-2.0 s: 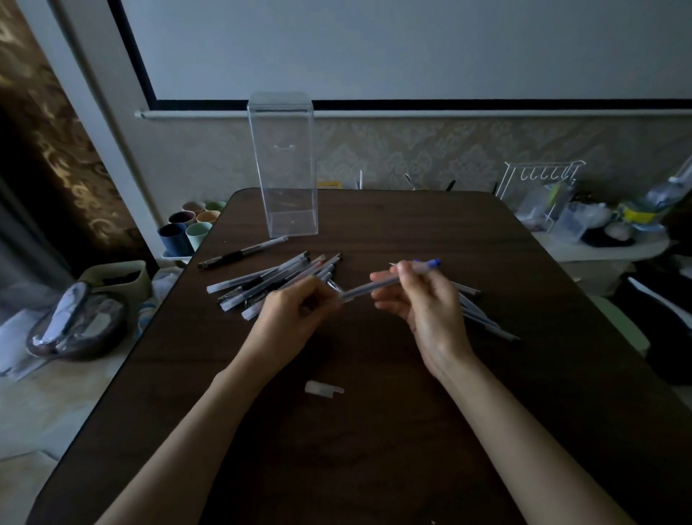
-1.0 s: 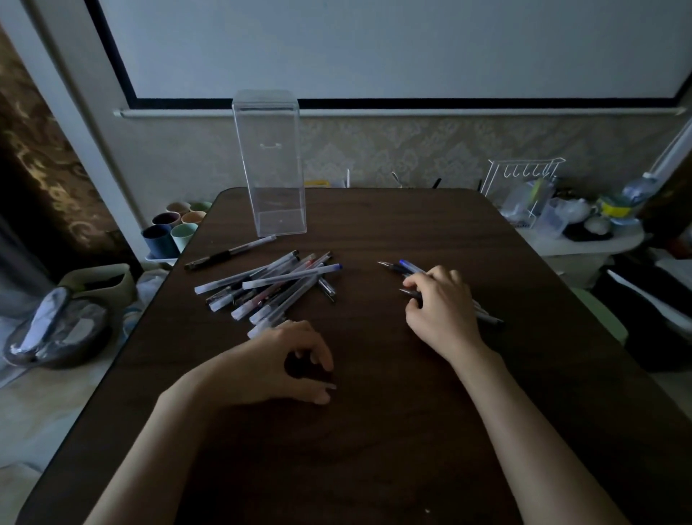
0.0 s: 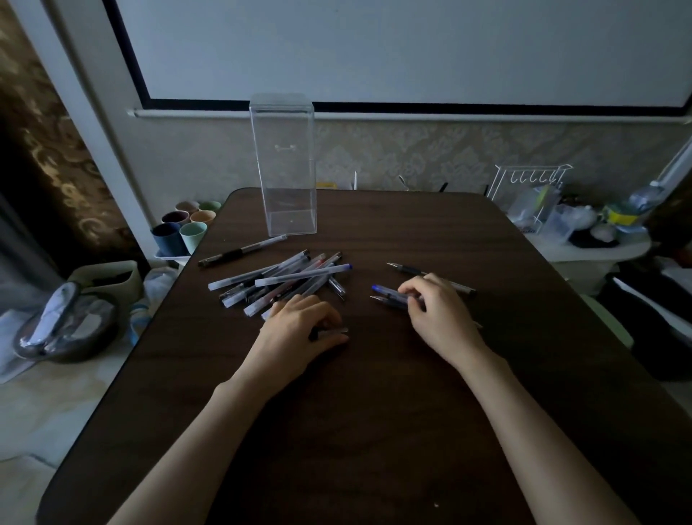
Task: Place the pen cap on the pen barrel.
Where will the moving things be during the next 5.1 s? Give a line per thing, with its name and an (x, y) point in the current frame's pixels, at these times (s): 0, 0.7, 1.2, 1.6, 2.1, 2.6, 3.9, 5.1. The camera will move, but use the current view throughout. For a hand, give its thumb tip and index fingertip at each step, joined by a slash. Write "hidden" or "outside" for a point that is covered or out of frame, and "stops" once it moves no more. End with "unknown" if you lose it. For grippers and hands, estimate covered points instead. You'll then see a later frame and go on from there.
frosted pen with blue end: (402, 298) (378, 297) (393, 307) (387, 304) stops
clear pen with black grip: (407, 306) (407, 315) (384, 310) (386, 309) (383, 311) (439, 284) (385, 294) (363, 294)
frosted pen with black end: hidden hidden (428, 299) (421, 332) stops
frosted pen cap: (304, 327) (304, 327) (304, 327) (304, 327) (312, 324) (309, 299) (327, 313) (327, 313)
clear pen cap with black clip: (337, 287) (337, 287) (337, 287) (337, 287) (337, 287) (337, 287) (343, 296) (323, 293)
left hand: (348, 335)/(343, 321) (323, 323)/(323, 312) (327, 324)/(322, 302) (286, 307)/(293, 293) (316, 321)/(317, 311) (309, 303)/(311, 290) (338, 302)/(347, 286) (325, 298)/(335, 284)
right hand: (408, 294)/(397, 286) (378, 314)/(377, 305) (364, 307)/(352, 298) (374, 312)/(352, 295) (371, 313)/(355, 298) (431, 282)/(428, 266) (384, 299)/(372, 283) (374, 294)/(391, 269)

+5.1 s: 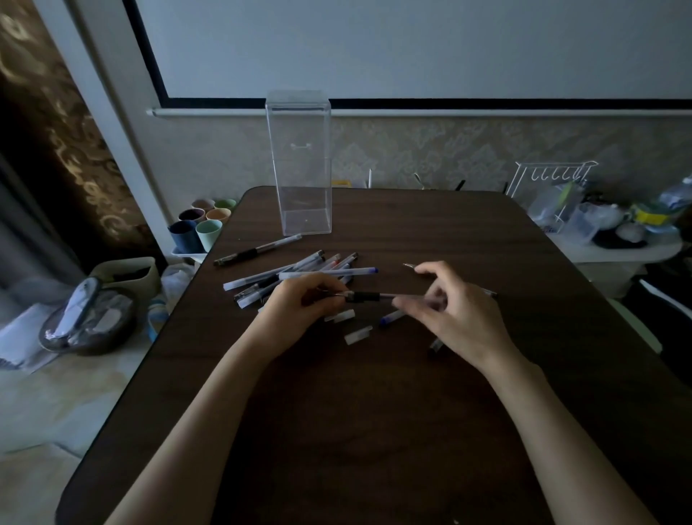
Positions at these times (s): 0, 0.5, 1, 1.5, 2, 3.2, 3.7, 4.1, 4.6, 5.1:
frosted pen with blue end: (399, 314) (399, 314) (412, 309) (423, 279) (434, 271) (411, 271) (314, 266) (326, 262) stops
clear pen with black grip: (379, 297) (368, 282) (297, 272) hidden hidden hidden hidden hidden hidden hidden
frosted pen with black end: (441, 341) (441, 341) (441, 341) (441, 341) (441, 341) (441, 341) (450, 327) (409, 312) (438, 266) (423, 270)
frosted pen cap: (358, 336) (358, 336) (358, 336) (358, 336) (358, 336) (358, 336) (358, 336) (370, 340) (367, 296) (366, 298)
frosted pen cap: (341, 316) (341, 316) (341, 316) (342, 300) (355, 285) (357, 285) hidden hidden hidden hidden
clear pen cap with black clip: (338, 296) (327, 282) (269, 284) hidden hidden hidden hidden hidden hidden hidden
left hand: (341, 300)/(351, 286) (330, 289)/(340, 273) (275, 283)/(272, 264) (349, 297)/(352, 284) (352, 290)/(355, 279) (352, 291)/(360, 282) (291, 283)/(286, 265) (370, 345)/(371, 333) (367, 304)/(368, 292) (371, 300)/(379, 292)
right hand: (392, 297)/(408, 272) (396, 280)/(393, 276) (411, 308)/(398, 289) (411, 280)/(412, 271) (446, 260)/(441, 259) (419, 264)/(414, 263) (453, 317)/(429, 305) (413, 308)/(405, 300) (421, 270)/(423, 259) (409, 274)/(406, 269)

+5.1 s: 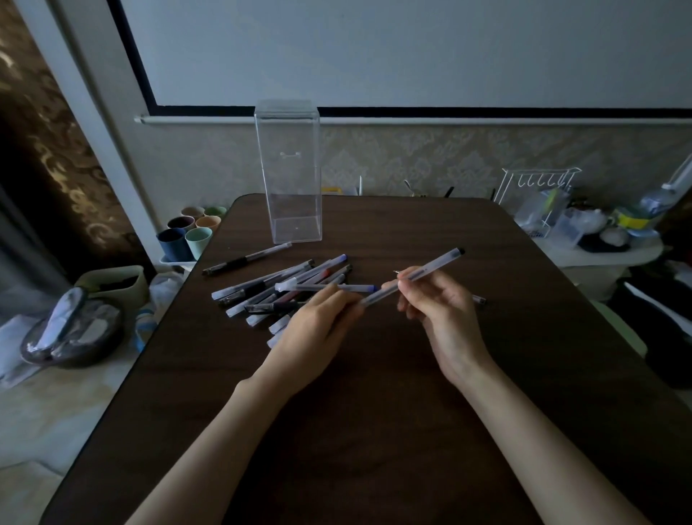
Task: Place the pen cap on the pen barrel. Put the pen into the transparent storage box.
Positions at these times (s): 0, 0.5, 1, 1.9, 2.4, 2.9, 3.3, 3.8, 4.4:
frosted pen with black end: (411, 278) (408, 277) (298, 257) hidden hidden hidden hidden hidden hidden
clear pen with black grip: (448, 285) (448, 285) (448, 285) (437, 302) (414, 290) (375, 320) (370, 328) (355, 320) hidden
clear pen cap with black clip: (301, 332) (301, 332) (301, 332) (308, 322) (293, 291) (319, 299) (329, 316) (319, 311) hidden
left hand: (361, 308)/(369, 300) (366, 310)/(375, 310) (263, 275)/(265, 262) (328, 323)/(312, 298) (302, 298)/(303, 292) (301, 288)/(311, 289) (324, 319)/(331, 309) (316, 313)/(324, 300) (255, 266)/(251, 255)
right hand: (398, 282)/(395, 276) (391, 281)/(389, 280) (438, 283)/(440, 256) (430, 297)/(432, 290) (409, 293)/(402, 273) (373, 311)/(367, 302) (372, 321)/(365, 308) (356, 318)/(351, 308) (323, 322)/(310, 279)

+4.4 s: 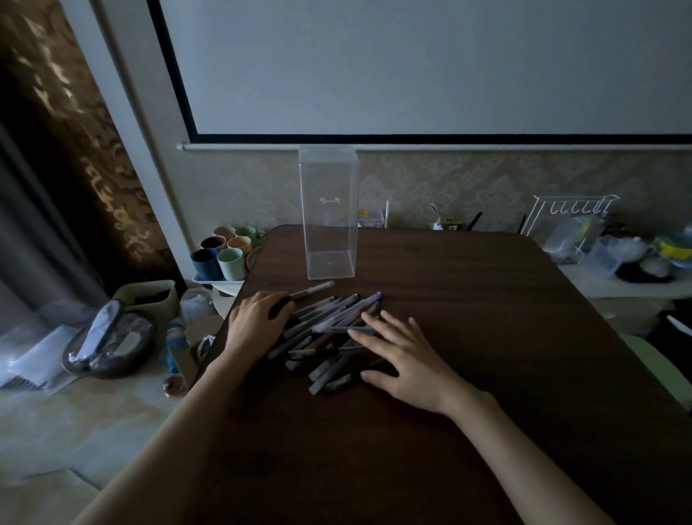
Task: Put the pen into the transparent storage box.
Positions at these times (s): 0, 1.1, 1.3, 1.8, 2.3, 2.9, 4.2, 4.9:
clear pen with black grip: (294, 296) (364, 333) (363, 330) (363, 330) (363, 330) (363, 330) hidden hidden
bunch of pens: (327, 334) (356, 373) (367, 371) (367, 371) (367, 371) (367, 371) (355, 336) (335, 169)
left hand: (292, 305)/(287, 292) (332, 316)/(340, 313) (318, 267)/(303, 243) (343, 236)/(319, 207) (344, 256)/(307, 213) (330, 268)/(288, 235) (288, 316)/(292, 313) (343, 252)/(312, 216)
right hand: (359, 369)/(347, 325) (368, 381)/(365, 319) (369, 252)/(373, 236) (334, 228)/(363, 203) (349, 194)/(375, 151) (369, 245)/(380, 195) (364, 358)/(362, 331) (318, 183)/(328, 172)

